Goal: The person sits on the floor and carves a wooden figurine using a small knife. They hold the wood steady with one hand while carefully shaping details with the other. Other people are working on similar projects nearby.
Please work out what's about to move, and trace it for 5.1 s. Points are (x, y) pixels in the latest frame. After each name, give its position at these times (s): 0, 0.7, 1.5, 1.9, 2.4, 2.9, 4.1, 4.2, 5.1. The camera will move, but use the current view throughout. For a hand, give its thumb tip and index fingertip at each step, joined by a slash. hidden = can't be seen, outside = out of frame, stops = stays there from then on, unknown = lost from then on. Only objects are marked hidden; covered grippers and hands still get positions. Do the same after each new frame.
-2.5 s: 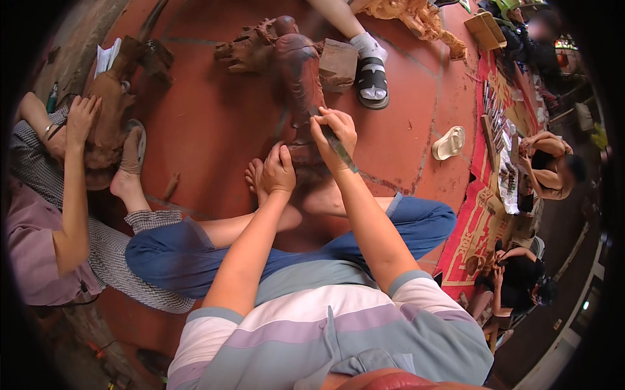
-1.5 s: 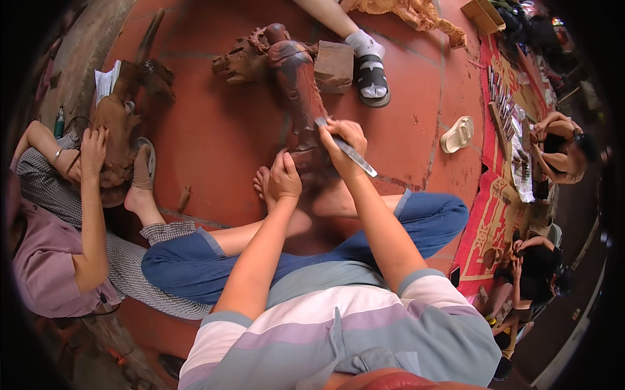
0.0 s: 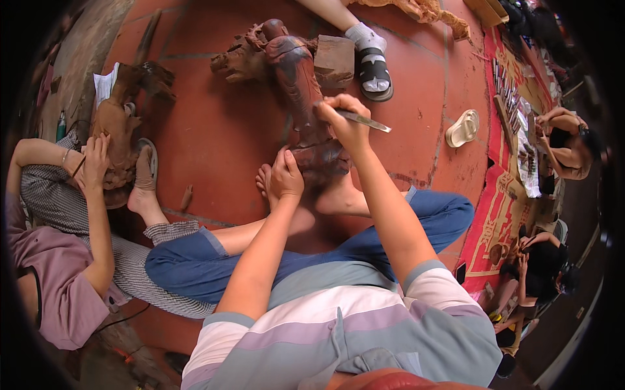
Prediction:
flat metal carving knife: (355, 118) (361, 118) (357, 102) (360, 102) (352, 109) (358, 108) (390, 190) (379, 197) (329, 170)
left hand: (287, 152)/(287, 145) (286, 152)/(285, 146) (287, 152)/(285, 146) (286, 153)/(283, 149) (283, 152)/(279, 149) (277, 152)/(274, 148) (328, 179)/(328, 157) (325, 200)/(328, 177) (317, 154)/(322, 140)
right hand: (323, 106)/(328, 108) (328, 107)/(333, 107) (322, 94)/(326, 95) (327, 99)/(328, 101) (330, 104)/(332, 108) (328, 98)/(331, 104) (374, 177)/(370, 180) (363, 186)/(361, 189) (321, 166)/(322, 152)

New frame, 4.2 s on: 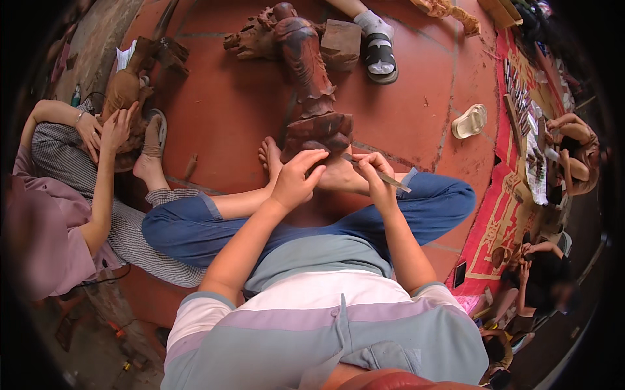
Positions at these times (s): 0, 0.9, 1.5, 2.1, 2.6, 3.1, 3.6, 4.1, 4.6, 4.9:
flat metal carving knife: (377, 174) (328, 142) (321, 144) (313, 143) (328, 144) (321, 124) (307, 112) (337, 136) (352, 125) (354, 123)
left hand: (323, 172)/(327, 150) (318, 127)/(322, 113) (317, 133)/(320, 121) (311, 129)/(318, 118) (318, 130)/(322, 118) (318, 119)/(321, 108) (306, 109)/(307, 99) (319, 130)/(320, 115) (315, 160)/(285, 129) (316, 159)/(286, 129)
right hand: (361, 161)/(359, 165) (320, 136)/(322, 123) (316, 141)/(314, 134) (306, 140)/(307, 132) (323, 135)/(321, 127) (317, 125)/(313, 123) (304, 115)/(302, 116) (326, 134)/(322, 127) (331, 117)/(338, 117) (332, 112)/(337, 114)

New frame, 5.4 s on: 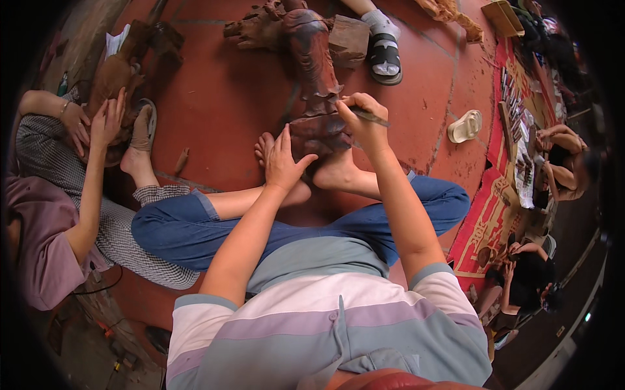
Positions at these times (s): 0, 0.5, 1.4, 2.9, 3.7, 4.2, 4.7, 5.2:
flat metal carving knife: (360, 112) (350, 117) (357, 119) (362, 111) (364, 115) (364, 119) (391, 141) (356, 182)
left hand: (317, 158)/(285, 126) (315, 158)/(287, 126) (313, 156)/(285, 125) (316, 157)/(287, 123) (316, 157)/(288, 124) (317, 158)/(288, 125) (315, 156)/(285, 122) (316, 162)/(309, 131)
right hand: (340, 104)/(345, 106) (332, 112)/(339, 115) (337, 109)/(343, 110) (339, 107)/(344, 108) (343, 112)/(347, 113) (341, 107)/(345, 108) (364, 135)/(371, 140) (336, 171)/(345, 173)

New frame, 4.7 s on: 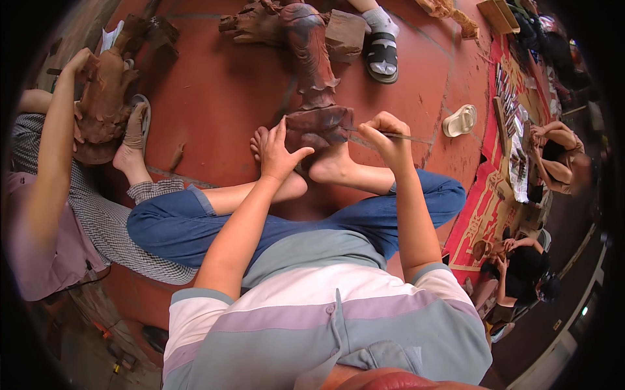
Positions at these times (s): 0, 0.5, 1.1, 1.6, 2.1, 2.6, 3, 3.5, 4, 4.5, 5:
flat metal carving knife: (389, 135) (353, 175) (321, 177) (317, 163) (313, 165) (324, 168) (326, 169) (321, 162) (312, 163) (315, 166) (318, 165)
left hand: (311, 151)/(281, 117) (312, 156)/(306, 125) (302, 152)/(310, 145) (306, 146)/(314, 137) (302, 149)/(310, 141) (316, 155)/(320, 145) (315, 154)/(319, 144) (310, 152)/(314, 142) (302, 149)/(306, 139) (302, 141)/(304, 136) unknown
right hand: (362, 128)/(368, 134) (333, 164)/(342, 166) (317, 177)/(316, 158) (313, 168)/(314, 149) (306, 172)/(311, 152) (318, 175)/(319, 154) (318, 170)/(318, 152) (313, 173)/(316, 152) (309, 169)/(309, 153) (308, 174)/(307, 157) (310, 176)/(308, 157)

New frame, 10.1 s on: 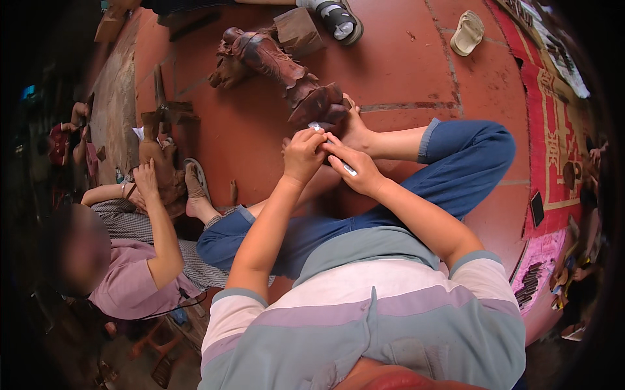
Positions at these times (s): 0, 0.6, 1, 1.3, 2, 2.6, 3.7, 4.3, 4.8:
flat metal carving knife: (333, 151) (328, 139) (332, 145) (330, 143) (323, 134) (331, 150) (323, 138) (333, 151) (333, 151)
left hand: (323, 143)/(323, 134) (317, 132)/(318, 122) (319, 137)/(320, 128) (320, 138)/(322, 131) (315, 126)/(314, 121) (321, 142)/(322, 134) (312, 129)/(314, 117) (324, 146)/(325, 136) (321, 143)/(323, 133)
right hand: (330, 158)/(323, 142) (326, 144)/(317, 130) (327, 149)/(319, 137) (329, 153)/(321, 138) (321, 146)/(314, 129) (329, 159)/(321, 144) (320, 149)/(312, 130) (334, 162)/(323, 147) (330, 163)/(323, 147)

